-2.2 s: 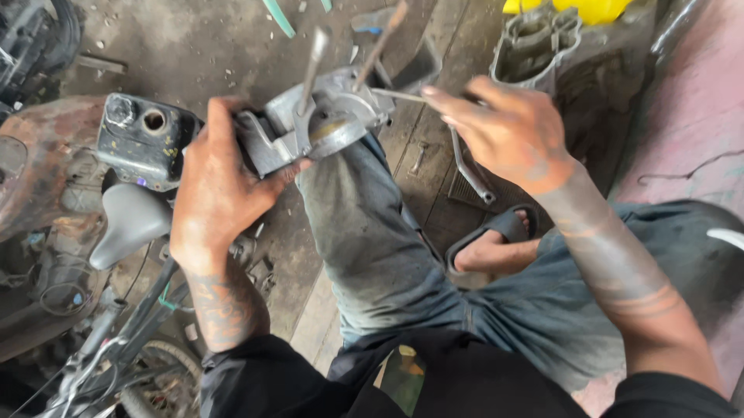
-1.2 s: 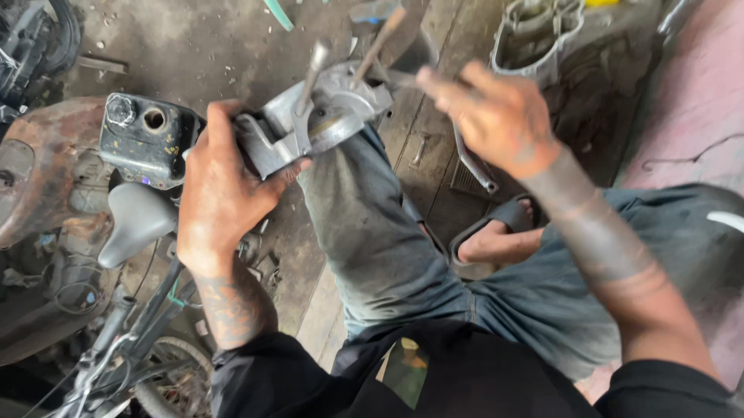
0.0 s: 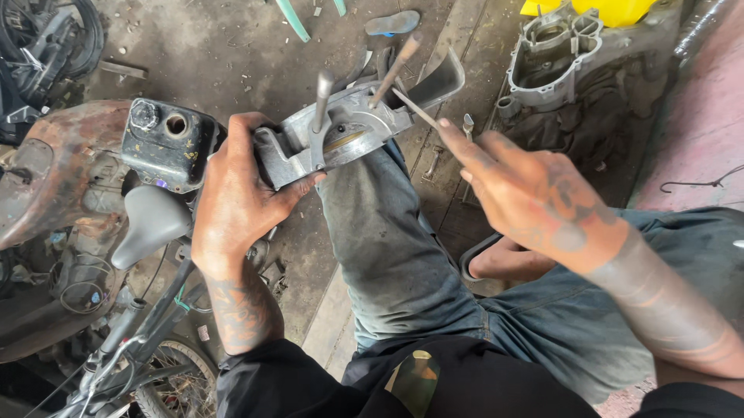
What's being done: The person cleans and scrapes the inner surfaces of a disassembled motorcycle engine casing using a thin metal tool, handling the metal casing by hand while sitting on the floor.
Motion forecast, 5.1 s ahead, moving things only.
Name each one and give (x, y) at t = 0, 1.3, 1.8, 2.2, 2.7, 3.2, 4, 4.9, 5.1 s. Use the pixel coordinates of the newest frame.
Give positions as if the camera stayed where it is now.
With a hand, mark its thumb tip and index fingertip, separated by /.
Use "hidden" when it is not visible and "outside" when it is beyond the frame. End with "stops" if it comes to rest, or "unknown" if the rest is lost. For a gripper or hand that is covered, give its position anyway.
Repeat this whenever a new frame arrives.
grey engine casing half with long studs: (341, 131) (345, 129) (354, 132) (346, 129) (338, 128) (343, 103) (359, 98) (351, 100) (356, 105)
thin metal scraping tool: (428, 118) (430, 123) (434, 99) (431, 117) (521, 72) (472, 68) (461, 56) (457, 58) (459, 72)
left hand: (322, 178)/(265, 129) (328, 175)/(273, 125) (335, 172)/(277, 121) (327, 175)/(273, 128) (319, 168)/(262, 121) (328, 126)/(274, 79) (345, 127)/(282, 84) (333, 128)/(272, 85) (339, 134)/(282, 87)
right hand: (473, 171)/(437, 127) (458, 184)/(438, 132) (458, 152)/(445, 104) (463, 173)/(446, 127) (535, 115)/(550, 63) (489, 106)/(486, 52) (479, 118)/(471, 69) (476, 126)/(471, 71) (479, 134)/(470, 79)

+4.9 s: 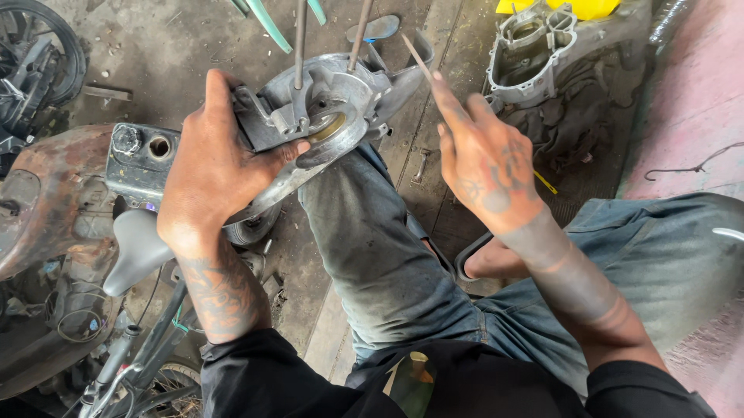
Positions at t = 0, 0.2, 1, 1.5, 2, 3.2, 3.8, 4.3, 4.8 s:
thin metal scraping tool: (424, 69) (428, 82) (416, 79) (447, 61) (403, 77) (432, 65) (439, 47) (417, 62) (458, 28)
left hand: (306, 147)/(239, 111) (312, 153)/(250, 112) (309, 151)/(243, 111) (297, 145)/(229, 107) (308, 152)/(242, 117) (318, 141)/(250, 105) (309, 145)/(239, 113) (308, 150)/(242, 118) (291, 154)/(222, 121)
right hand: (450, 133)/(439, 80) (454, 141)/(439, 89) (443, 142)/(427, 86) (475, 110)/(454, 57) (459, 103)/(424, 68) (465, 79)/(447, 53) (460, 84)/(441, 57) (445, 93)/(427, 67) (494, 26)/(477, 23)

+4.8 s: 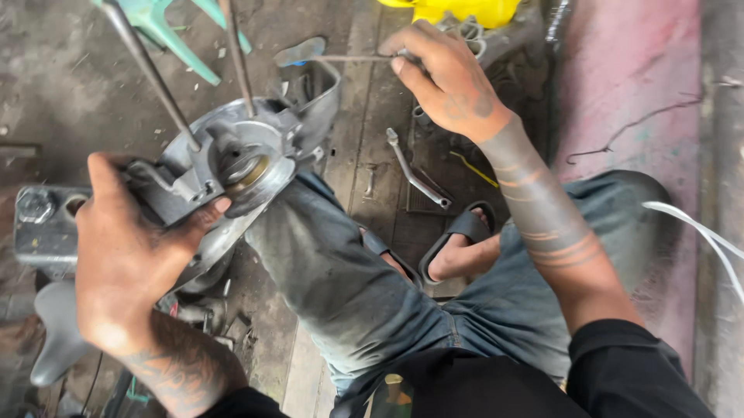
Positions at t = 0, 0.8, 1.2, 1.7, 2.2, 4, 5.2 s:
grey engine casing half with long studs: (235, 163) (242, 163) (249, 170) (245, 163) (240, 165) (253, 157) (243, 160)
thin metal scraping tool: (370, 58) (362, 73) (359, 97) (361, 80) (343, 66) hidden (358, 98)
left hand: (222, 205)/(137, 184) (230, 210)/(151, 175) (238, 217)/(160, 178) (235, 214)/(158, 176) (225, 215)/(150, 177) (238, 205)/(162, 161) (230, 197)/(152, 163)
right hand: (402, 53)/(387, 52) (376, 54)/(387, 54) (369, 77)/(384, 78) (368, 72)/(379, 79) (358, 70)/(370, 74) unknown

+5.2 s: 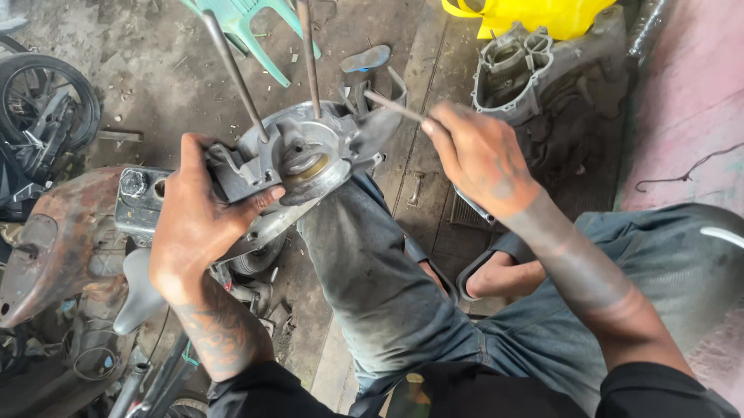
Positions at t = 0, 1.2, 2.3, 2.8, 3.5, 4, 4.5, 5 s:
grey engine casing half with long studs: (296, 160) (310, 157) (278, 161) (271, 165) (282, 162) (308, 165) (303, 176) (305, 178)
thin metal scraping tool: (407, 111) (392, 100) (399, 144) (347, 138) (407, 94) (386, 155) (355, 150) (367, 165)
left hand: (281, 192)/(222, 157) (297, 185)/(231, 156) (261, 177)/(206, 149) (255, 177)/(199, 154) (268, 178)/(207, 155) (307, 195)/(242, 176) (301, 215)/(236, 192) (303, 217)/(238, 191)
right hand: (436, 118)/(446, 125) (413, 145)/(400, 104) (423, 159)/(412, 133) (386, 151)/(363, 131) (420, 119)/(411, 96) (413, 200)/(391, 164) (388, 212)/(371, 168) (394, 215)/(377, 174)

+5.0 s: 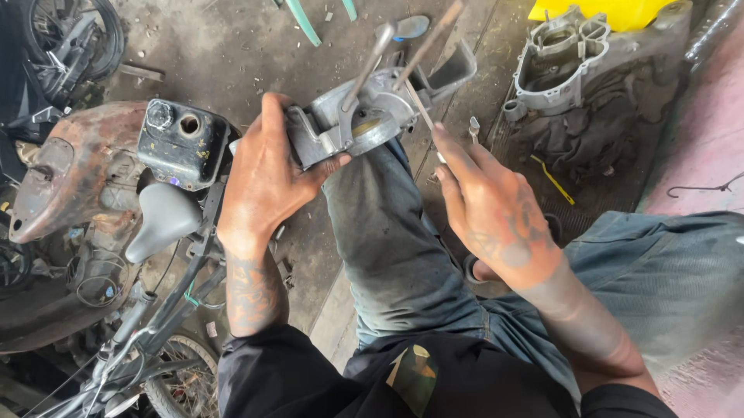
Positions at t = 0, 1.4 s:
grey engine casing half with long studs: (358, 117) (380, 198)
thin metal scraping tool: (423, 113) (537, 122)
left hand: (349, 158)/(291, 119) (357, 246)/(299, 197)
right hand: (440, 168)/(431, 123) (474, 175)/(497, 143)

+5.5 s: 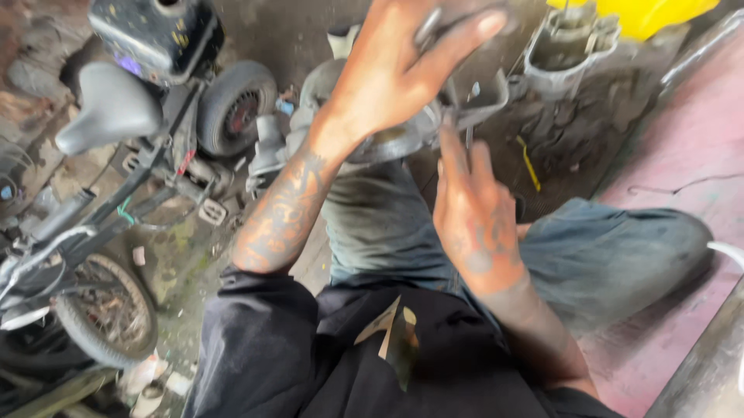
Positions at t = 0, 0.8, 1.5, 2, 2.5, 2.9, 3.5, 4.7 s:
grey engine casing half with long studs: hidden (389, 138) (404, 138) (412, 131) (419, 129) (418, 130) (415, 135) (453, 137)
thin metal scraping tool: (450, 107) (447, 123) (449, 113) (446, 120) (455, 130) (456, 111) (461, 101) (466, 109)
right hand: (447, 171)/(448, 125) (459, 188)/(457, 140) (463, 188)/(463, 134) (460, 199)/(457, 140) (478, 199)/(468, 141) (480, 198)/(467, 138) (470, 176)/(474, 130) (473, 188)/(467, 128)

